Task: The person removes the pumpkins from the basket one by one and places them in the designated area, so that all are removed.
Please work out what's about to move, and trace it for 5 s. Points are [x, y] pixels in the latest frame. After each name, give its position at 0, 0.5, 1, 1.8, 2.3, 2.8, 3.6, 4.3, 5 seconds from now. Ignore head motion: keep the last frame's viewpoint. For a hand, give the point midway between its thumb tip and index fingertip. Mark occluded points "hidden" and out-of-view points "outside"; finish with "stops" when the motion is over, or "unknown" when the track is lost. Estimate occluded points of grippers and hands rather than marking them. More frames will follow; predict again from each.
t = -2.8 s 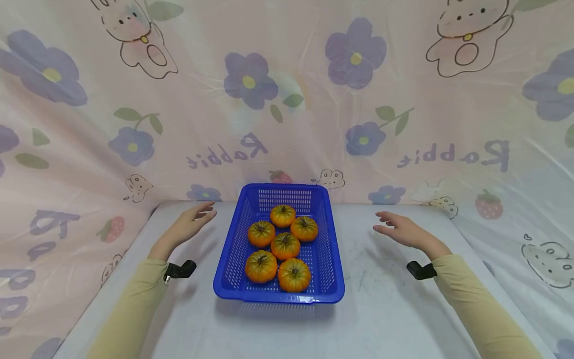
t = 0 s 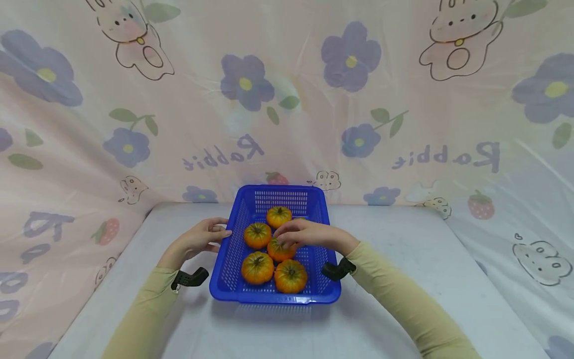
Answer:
small orange pumpkin: [291, 276] [291, 276] [291, 276] [291, 276] [293, 280] [293, 279] [293, 256] [306, 230] [331, 213]
right hand: [279, 239] [280, 250] [282, 259] [280, 268] [284, 269] [287, 272] [294, 246] [312, 219] [339, 204]

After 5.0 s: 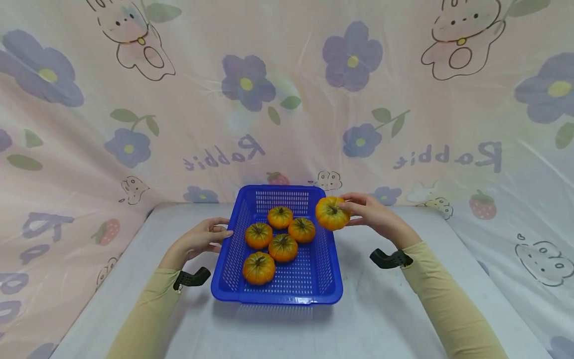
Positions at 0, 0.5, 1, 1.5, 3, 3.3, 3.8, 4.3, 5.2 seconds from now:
small orange pumpkin: [333, 213] [347, 208] [357, 211] [358, 217] [352, 225] stops
right hand: [340, 204] [359, 200] [370, 206] [371, 212] [365, 221] [365, 221] [365, 220] [374, 219] [367, 196]

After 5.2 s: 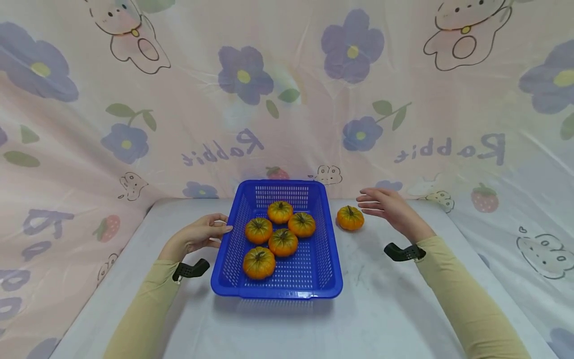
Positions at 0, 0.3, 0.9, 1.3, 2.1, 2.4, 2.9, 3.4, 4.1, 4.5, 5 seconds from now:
small orange pumpkin: [258, 263] [258, 263] [258, 263] [258, 263] [258, 263] [258, 263] [258, 263] [258, 263] [256, 271] stops
right hand: [367, 191] [353, 189] [318, 195] [299, 207] [269, 229] [263, 232] [257, 239] [255, 243] [252, 254] [252, 258] [252, 260]

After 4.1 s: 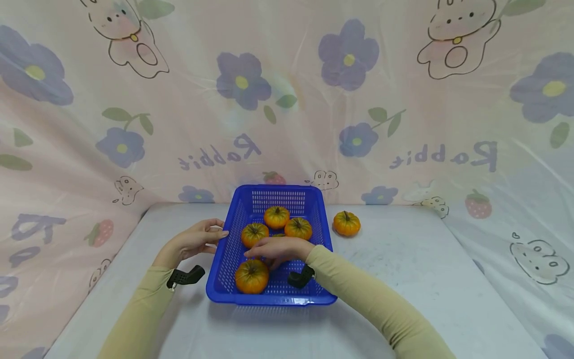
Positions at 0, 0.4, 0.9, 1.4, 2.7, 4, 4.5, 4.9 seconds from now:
small orange pumpkin: [252, 276] [251, 280] [251, 280] [250, 280] [249, 266] [289, 224] [317, 212] [335, 207]
right hand: [248, 259] [248, 262] [248, 264] [249, 270] [252, 255] [296, 214] [325, 202] [345, 198]

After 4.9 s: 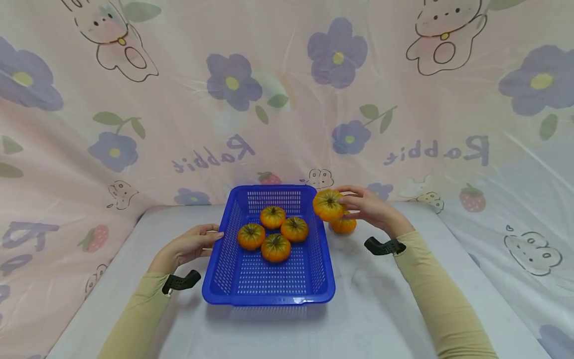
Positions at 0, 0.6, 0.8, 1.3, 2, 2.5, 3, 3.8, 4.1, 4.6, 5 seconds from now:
small orange pumpkin: [329, 205] [353, 202] [359, 203] [365, 210] [375, 222] [372, 225] [372, 224] [368, 222] stops
right hand: [339, 196] [366, 193] [373, 195] [382, 203] [392, 218] [390, 221] [391, 221] [386, 220] [385, 220] [394, 220] [397, 206]

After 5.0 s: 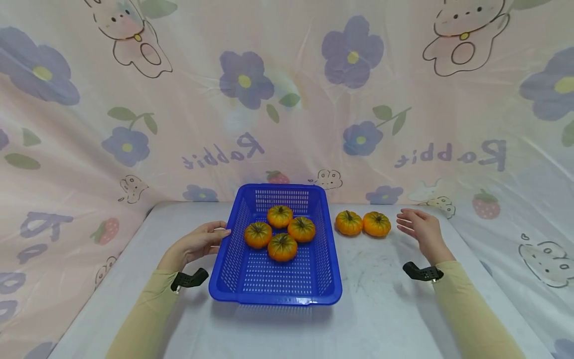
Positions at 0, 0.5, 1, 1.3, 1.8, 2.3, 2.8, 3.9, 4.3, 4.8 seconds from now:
right hand: [407, 209] [376, 196] [342, 192] [324, 197] [302, 209] [288, 218] [284, 222] [282, 233] [281, 239] [278, 241]

